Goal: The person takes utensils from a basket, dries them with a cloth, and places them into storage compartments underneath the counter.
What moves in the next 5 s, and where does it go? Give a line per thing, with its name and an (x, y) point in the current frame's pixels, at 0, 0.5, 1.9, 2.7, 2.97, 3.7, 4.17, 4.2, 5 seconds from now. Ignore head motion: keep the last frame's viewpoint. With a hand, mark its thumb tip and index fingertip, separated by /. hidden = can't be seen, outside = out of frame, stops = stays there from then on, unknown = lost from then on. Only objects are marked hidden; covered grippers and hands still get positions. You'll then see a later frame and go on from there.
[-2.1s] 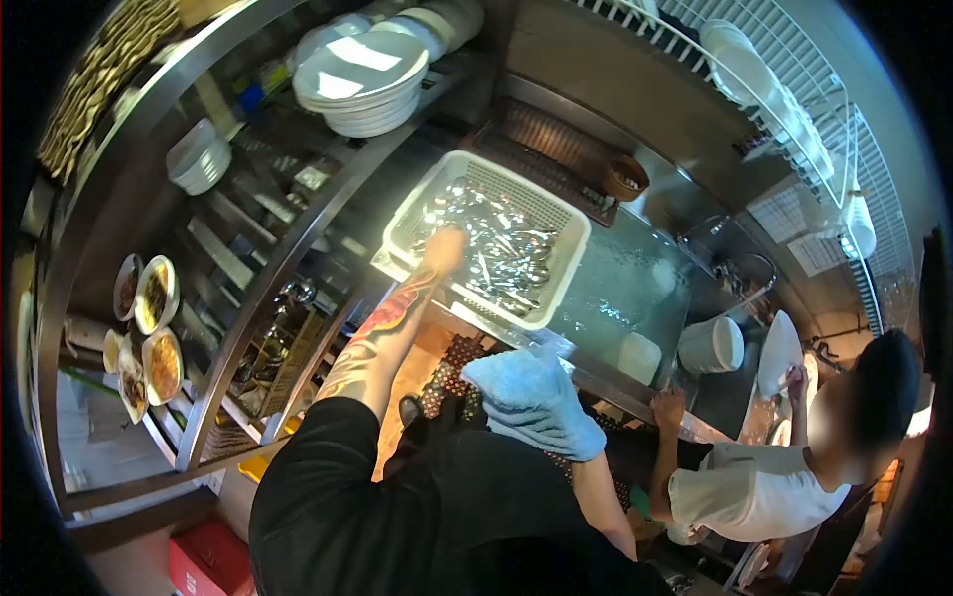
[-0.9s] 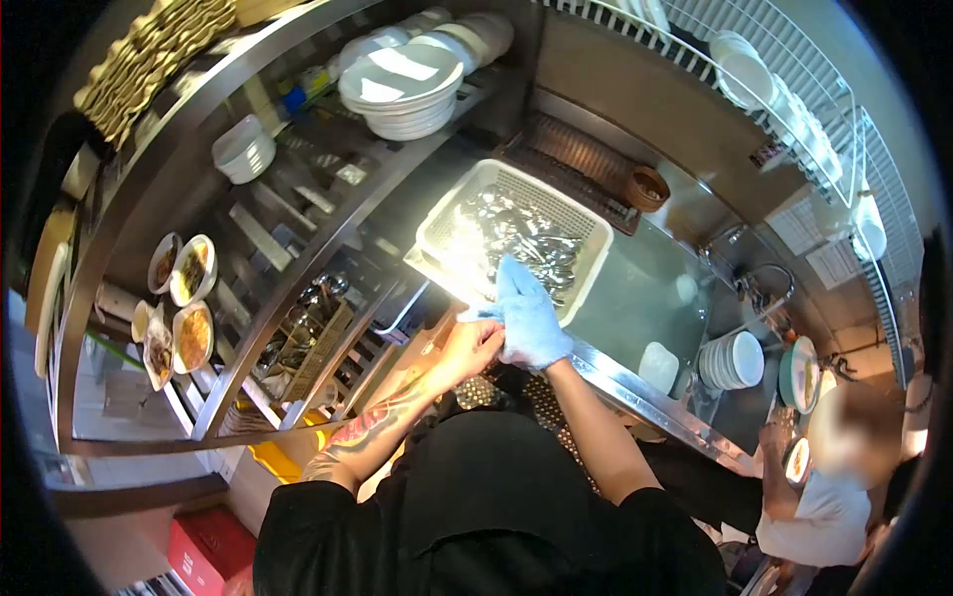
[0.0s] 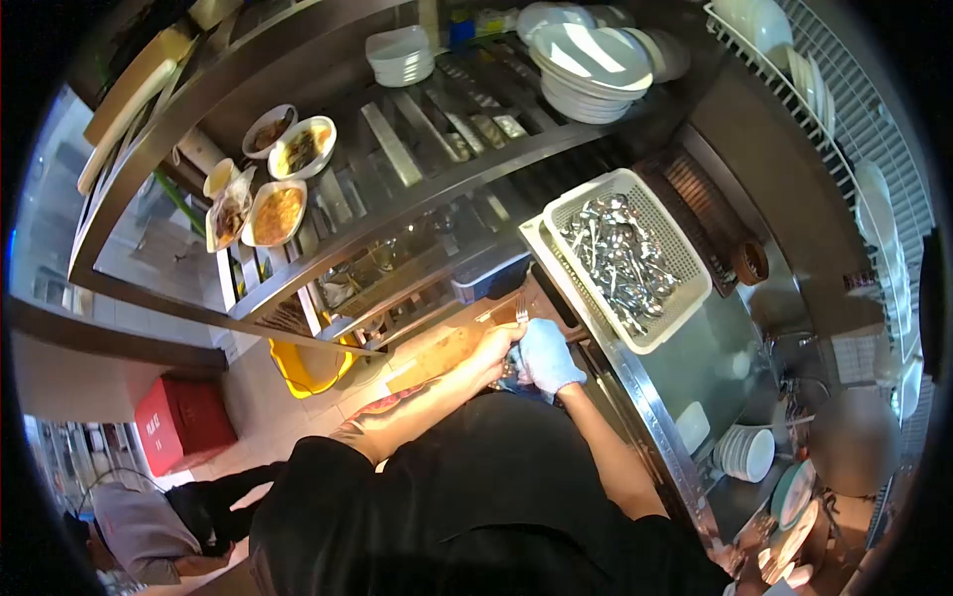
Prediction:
light blue cloth: (545, 358) (541, 371) (612, 420) (621, 346) (578, 341) (602, 348) (619, 357) (625, 358) (628, 343)
metal fork: (521, 323) (401, 305) hidden hidden hidden hidden hidden hidden hidden
bunch of metal forks: hidden hidden hidden (595, 334) (548, 351) (565, 341) (572, 348) (572, 347) (560, 329)
left hand: (524, 321)/(532, 320) (379, 283)/(384, 282) (595, 235)/(584, 230) (590, 325)/(593, 335) (551, 333)/(553, 340) (567, 349)/(567, 351) (571, 357)/(573, 363) (569, 355)/(573, 361) (553, 335)/(552, 350)
right hand: (525, 334)/(528, 331) (511, 361)/(521, 359) (587, 402)/(585, 394) (590, 326)/(600, 313) (570, 314)/(566, 318) (591, 330)/(595, 324) (609, 334)/(612, 336) (611, 335)/(614, 337) (609, 320)/(611, 320)

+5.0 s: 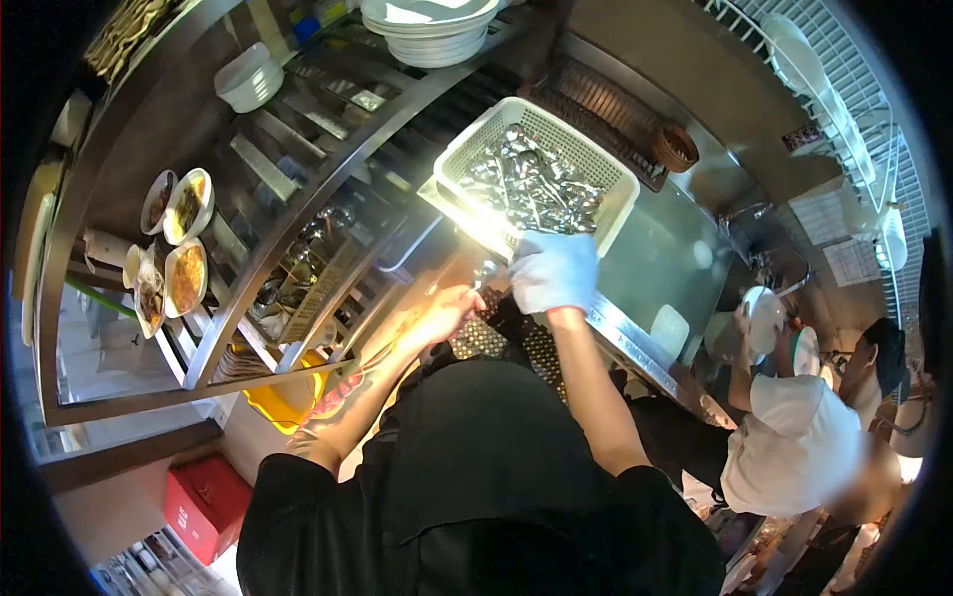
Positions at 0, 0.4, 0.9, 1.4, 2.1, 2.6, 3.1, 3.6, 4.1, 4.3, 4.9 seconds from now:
light blue cloth: (554, 273) (509, 301) (537, 278) (497, 305) (462, 302) (495, 335) (532, 362) (529, 379) (515, 331) (523, 298) (552, 326)
bunch of metal forks: (481, 282) (477, 283) (472, 280) (462, 250) (402, 247) (353, 313) hidden hidden hidden hidden hidden
left hand: (475, 290)/(481, 305) (477, 293)/(474, 290) (465, 292)/(474, 295) (470, 263)/(481, 257) (413, 256)/(431, 252) (345, 297)/(346, 286) (265, 285)/(262, 280) (267, 269)/(264, 266) (321, 242)/(313, 238) (455, 214)/(462, 203) (503, 183)/(504, 184)
right hand: (525, 256)/(527, 255) (491, 282)/(496, 280) (509, 269)/(512, 260) (472, 321)/(483, 276) (429, 292)/(429, 279) (468, 337)/(469, 323) (506, 350)/(511, 337) (512, 349)/(506, 343) (512, 298)/(503, 282) (532, 258)/(504, 255) (568, 289)/(539, 295)

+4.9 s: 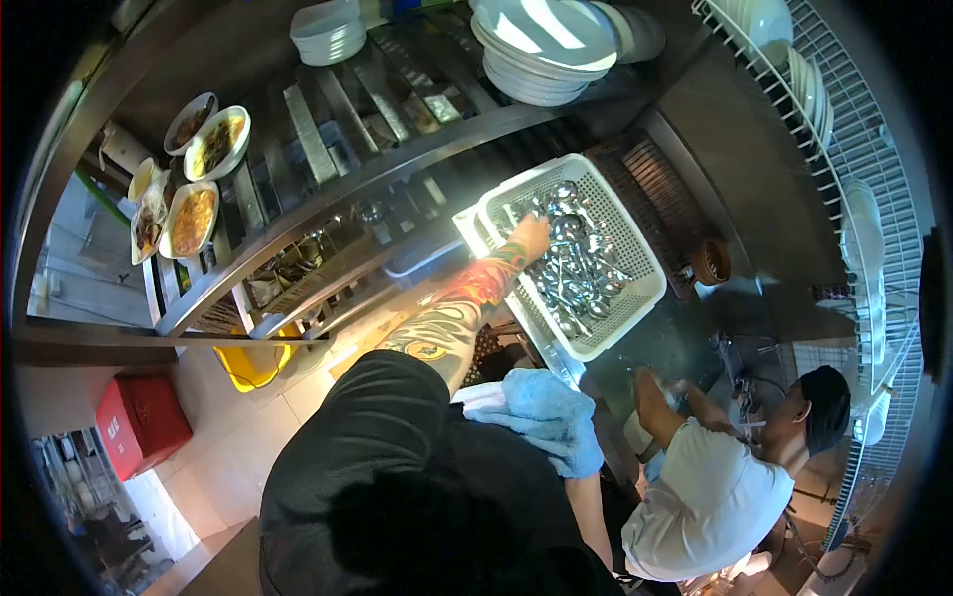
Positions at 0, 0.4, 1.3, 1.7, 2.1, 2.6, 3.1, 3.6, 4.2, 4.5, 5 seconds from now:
light blue cloth: (545, 414) (542, 379) (456, 349) (451, 369) (487, 394) (488, 396) (508, 400) (525, 406) (500, 394) (491, 391) (493, 391)
small metal utensils: hidden (562, 234) (416, 320) (396, 333) (273, 314) (378, 356) (356, 340) (366, 399) hidden hidden hidden
left hand: (540, 239)/(539, 239) (562, 239)/(559, 235) (416, 317)/(424, 316) (387, 323)/(399, 325) (246, 307)/(252, 305) (362, 331)/(370, 333) (361, 337)/(361, 337) (368, 401)/(366, 406) (258, 276)/(263, 276) (257, 259)/(256, 258) (257, 260)/(258, 259)
right hand: (573, 387)/(543, 380) (556, 344)/(529, 341) (422, 347)/(419, 334) (432, 350)/(443, 345) (451, 390)/(461, 383) (458, 390)/(468, 385) (479, 393)/(488, 388) (492, 398)/(500, 393) (472, 397)/(481, 394) stops

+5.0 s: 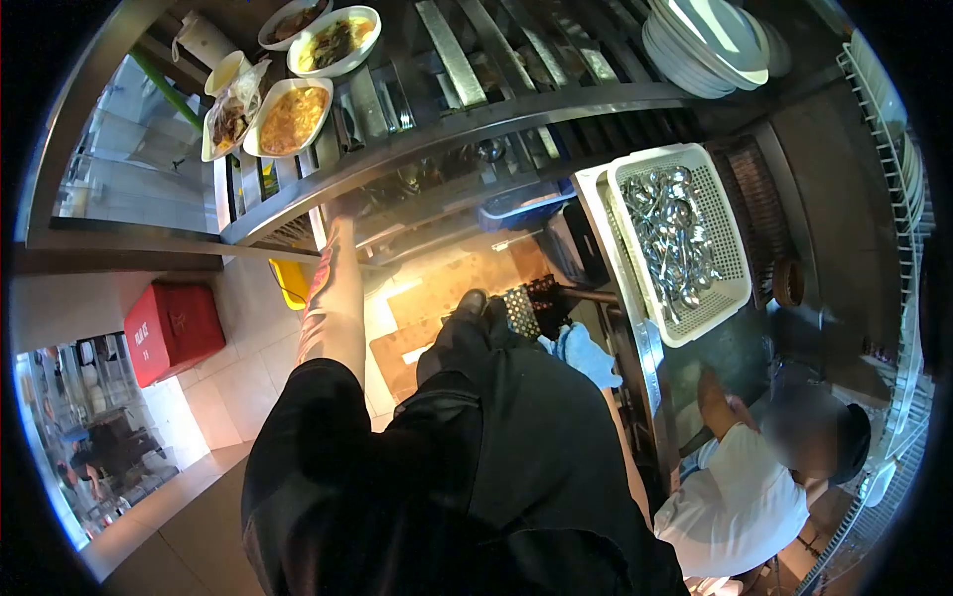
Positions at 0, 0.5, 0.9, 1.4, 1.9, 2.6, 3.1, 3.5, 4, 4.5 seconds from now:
light blue cloth: (584, 356) (586, 357) (595, 364) (646, 380) (670, 410) (673, 324) (666, 301) (603, 308) (570, 329) (602, 352)
metal spoon: hidden hidden hidden hidden hidden (635, 311) (587, 277) (620, 258) (528, 273) hidden
left hand: (347, 175)/(348, 173) (319, 175)/(326, 165) (352, 209)/(341, 204) (636, 241)/(643, 237) (667, 291)/(668, 290) (623, 304)/(627, 310) (569, 302)/(565, 315) (582, 309)/(571, 314) (510, 245)/(518, 249) (321, 173)/(316, 159)
right hand: (557, 358)/(565, 358) (560, 356)/(568, 357) (571, 354)/(577, 355) (641, 350)/(632, 350) (663, 387)/(651, 392) (661, 299)/(667, 310) (647, 280)/(655, 280) (603, 287)/(604, 284) (552, 305)/(558, 302) (572, 336)/(588, 330)

